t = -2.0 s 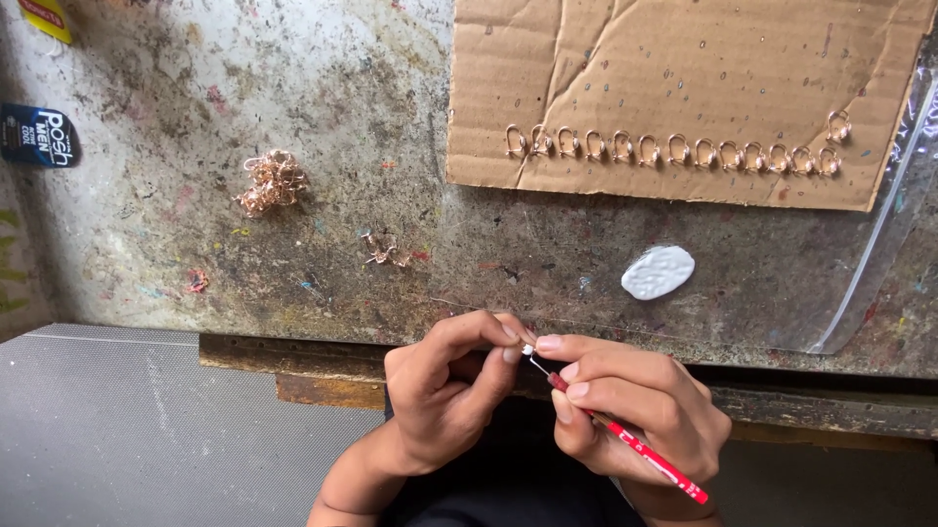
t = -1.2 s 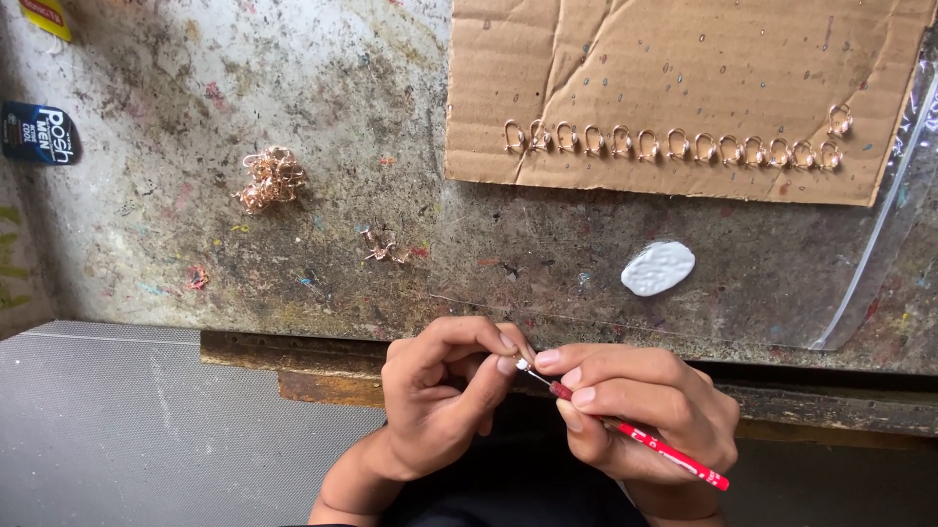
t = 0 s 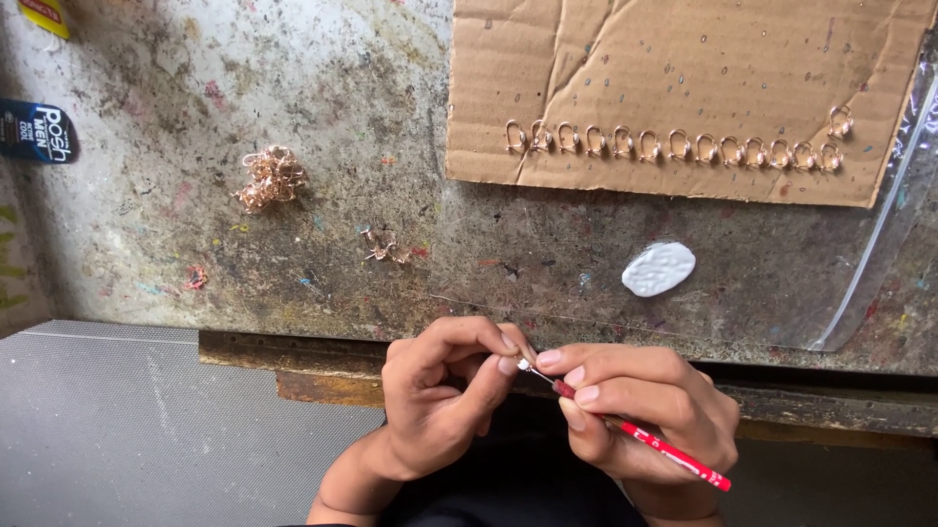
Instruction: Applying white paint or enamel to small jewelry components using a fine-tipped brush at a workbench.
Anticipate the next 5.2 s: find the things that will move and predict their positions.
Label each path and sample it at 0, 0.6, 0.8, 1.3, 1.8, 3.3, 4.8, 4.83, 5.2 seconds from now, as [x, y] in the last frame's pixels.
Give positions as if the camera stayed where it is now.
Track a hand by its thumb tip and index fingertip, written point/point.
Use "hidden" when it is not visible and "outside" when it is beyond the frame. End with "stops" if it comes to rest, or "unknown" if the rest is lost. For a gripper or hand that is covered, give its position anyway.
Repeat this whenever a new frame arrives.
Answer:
red fine-tipped brush: [630, 429] [631, 430] [631, 430] [631, 426] [631, 428] [650, 447] [716, 471] [717, 471] [745, 476]
small rose-gold jewelry loop: [523, 362] [523, 361] [523, 361] [524, 362] [523, 361] [530, 361] [842, 112] [841, 112] [816, 118]
left hand: [510, 361]/[505, 350] [509, 358]/[506, 350] [510, 359]/[505, 348] [512, 357]/[506, 351] [510, 359]/[508, 347] [516, 357]/[514, 348] [840, 73]/[840, 103] [840, 71]/[839, 99] [803, 88]/[818, 95]
right hand: [565, 395]/[584, 399] [566, 393]/[586, 400] [565, 395]/[585, 399] [565, 394]/[585, 395] [564, 391]/[584, 398] [590, 413]/[607, 413] [656, 423]/[669, 433] [659, 425]/[672, 433] [688, 430]/[701, 442]

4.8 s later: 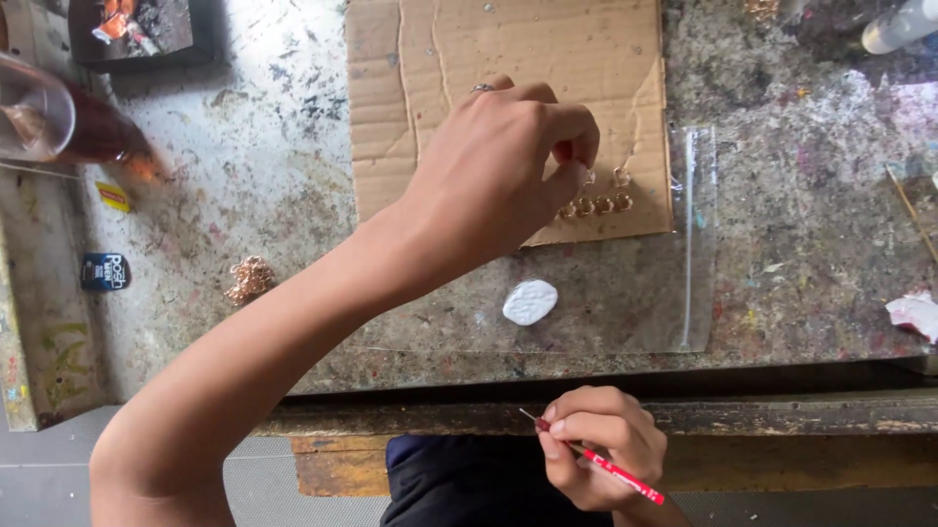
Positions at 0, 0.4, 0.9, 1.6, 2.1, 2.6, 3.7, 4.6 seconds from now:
red fine-tipped brush: [595, 458] [610, 456] [614, 455] [613, 454] [585, 442] [566, 442] [574, 357] [565, 355]
left hand: [568, 155]/[579, 169] [577, 164]/[590, 166] [575, 162]/[591, 170] [600, 144]/[596, 142] [312, 318]/[301, 305] [296, 322]/[296, 327] [449, 415]/[460, 417] [451, 420]/[465, 416]
right hand: [545, 425]/[557, 431] [560, 422]/[572, 432] [563, 422]/[575, 433] [565, 424]/[574, 431] [541, 426]/[563, 421] [523, 421]/[545, 421] [544, 326]/[558, 339] [541, 328]/[552, 344]

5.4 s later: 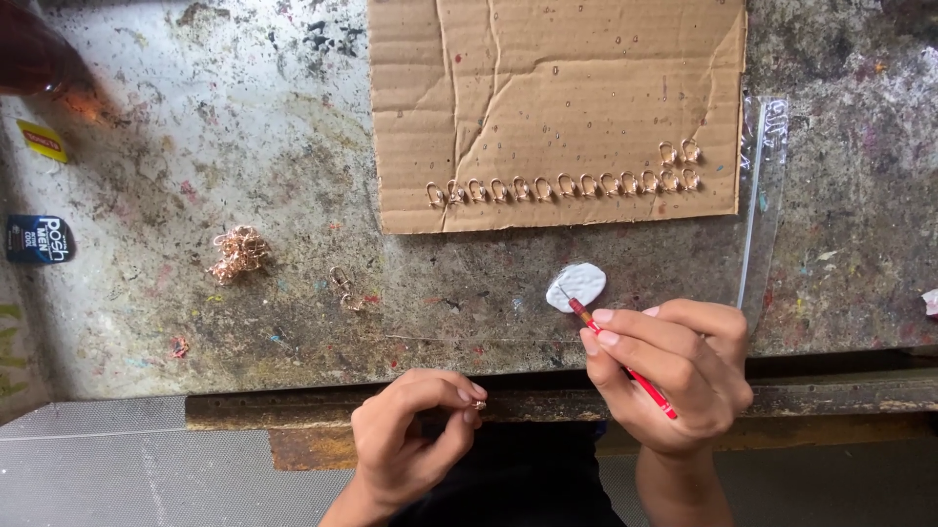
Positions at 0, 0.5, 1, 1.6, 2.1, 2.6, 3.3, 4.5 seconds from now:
red fine-tipped brush: [620, 356] [663, 383] [564, 430] [552, 423] stops
small rose-gold jewelry loop: [478, 404] [476, 389] [467, 373] [474, 372] stops
left hand: [476, 401]/[465, 403] [467, 384]/[462, 384] [452, 372]/[452, 368] [463, 372]/[458, 369] stops
right hand: [587, 327]/[603, 342] [636, 364]/[667, 365] [514, 401]/[527, 406] [504, 387]/[510, 400] [502, 387]/[512, 399] [504, 387]/[513, 395] [504, 387]/[513, 395] [511, 392]/[520, 397]

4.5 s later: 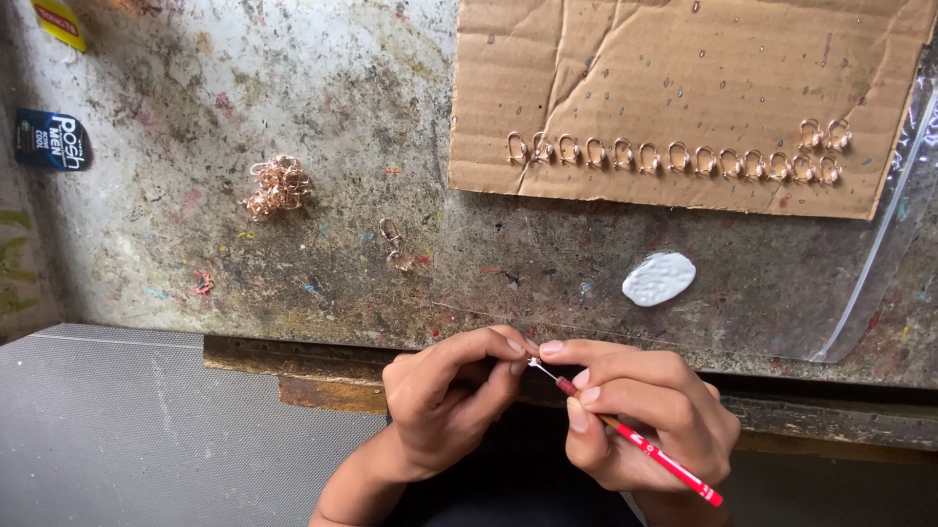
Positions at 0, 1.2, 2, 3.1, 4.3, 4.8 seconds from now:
red fine-tipped brush: [632, 436] [639, 443] [725, 380] [726, 428] [631, 430] [632, 429]
right hand: [579, 391]/[588, 397] [589, 406]/[604, 401] [683, 325]/[699, 348] [672, 392]/[685, 387] [568, 382]/[582, 392] [569, 382]/[582, 392]

